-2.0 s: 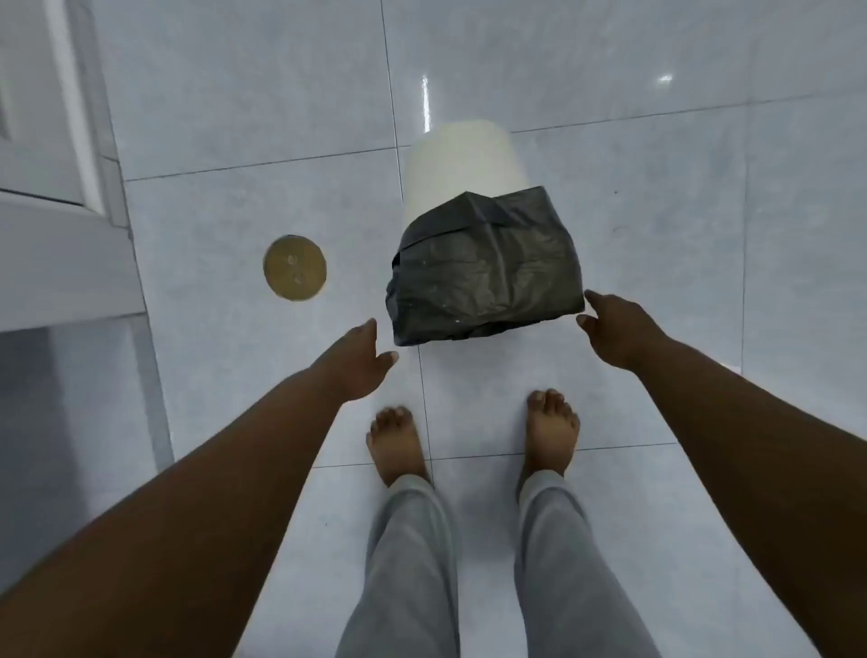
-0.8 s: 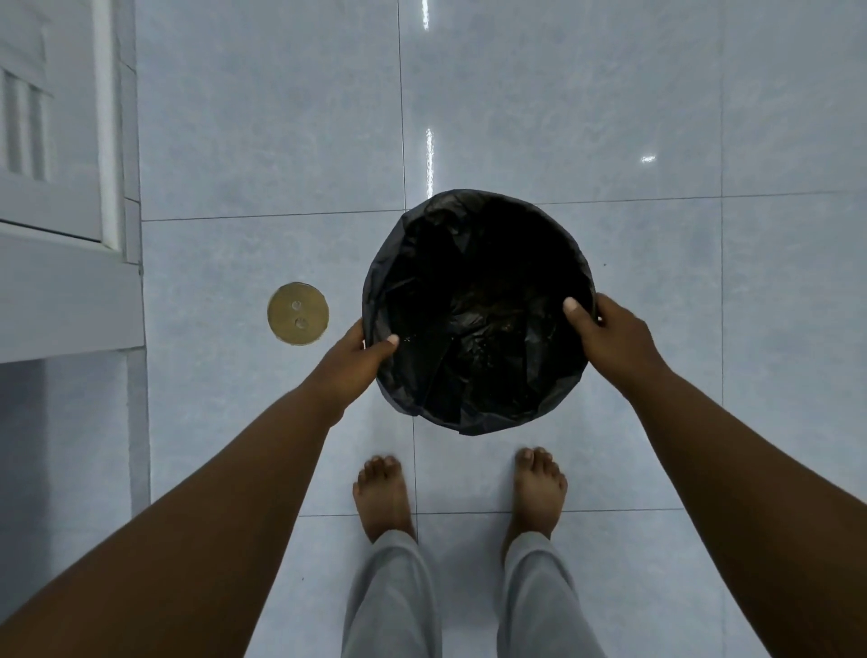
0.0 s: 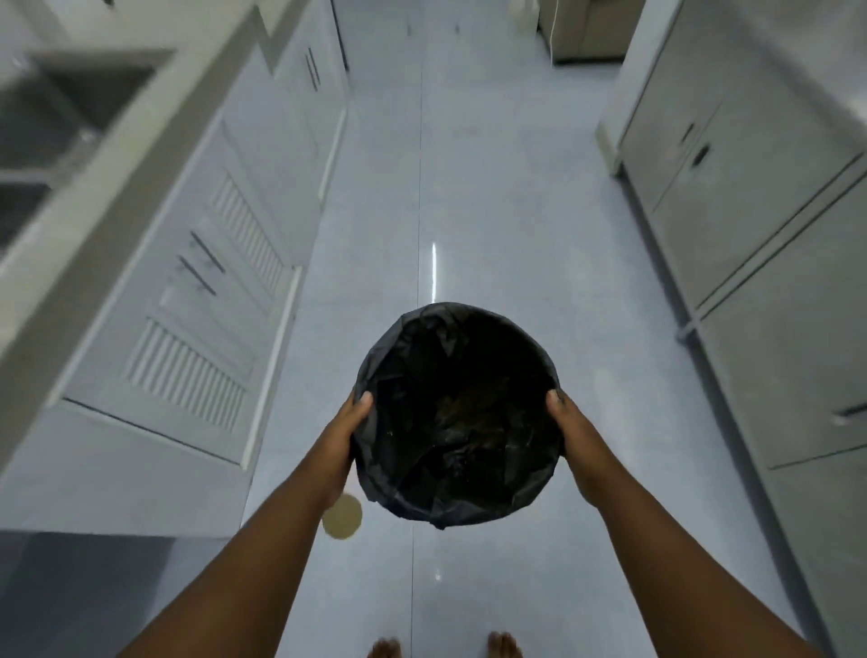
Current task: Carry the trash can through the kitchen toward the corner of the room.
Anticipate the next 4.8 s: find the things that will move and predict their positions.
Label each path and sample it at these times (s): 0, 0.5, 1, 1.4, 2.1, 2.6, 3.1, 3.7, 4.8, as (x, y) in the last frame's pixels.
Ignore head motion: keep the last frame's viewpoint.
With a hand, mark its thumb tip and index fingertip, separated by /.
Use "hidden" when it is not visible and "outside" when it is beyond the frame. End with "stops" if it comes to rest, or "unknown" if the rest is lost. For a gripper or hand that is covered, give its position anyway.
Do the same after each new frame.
white trash can with black liner: (458, 414) (483, 256) (464, 156) (439, 79) outside outside outside outside outside
left hand: (376, 394)/(390, 380) (314, 155)/(383, 176) (324, 13)/(381, 46) outside outside outside outside outside outside
right hand: (545, 387)/(529, 376) (752, 107)/(615, 154) outside/(551, 16) outside outside outside outside outside outside

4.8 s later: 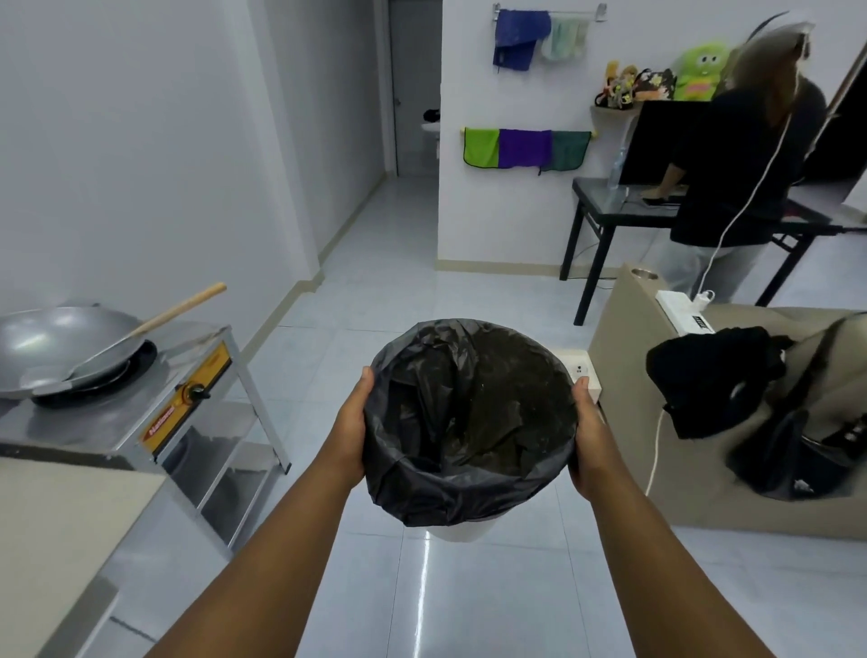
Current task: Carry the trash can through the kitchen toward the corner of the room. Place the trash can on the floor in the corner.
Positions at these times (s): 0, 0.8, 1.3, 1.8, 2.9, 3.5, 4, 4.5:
white trash can with black liner: (469, 426) (454, 251) (436, 212) (384, 187) (292, 236) (301, 322) (307, 352) (304, 352)
left hand: (372, 363)/(414, 372) (398, 225)/(422, 231) (392, 194)/(410, 197) (347, 179)/(353, 185) (262, 237)/(265, 243) (280, 333)/(283, 337) (286, 365)/(290, 370) (286, 358)/(301, 380)
right hand: (581, 371)/(543, 371) (512, 219)/(494, 234) (480, 190)/(464, 198) (410, 161)/(398, 173) (299, 218)/(293, 233) (305, 305)/(301, 317) (307, 332)/(306, 345) (320, 334)/(325, 345)

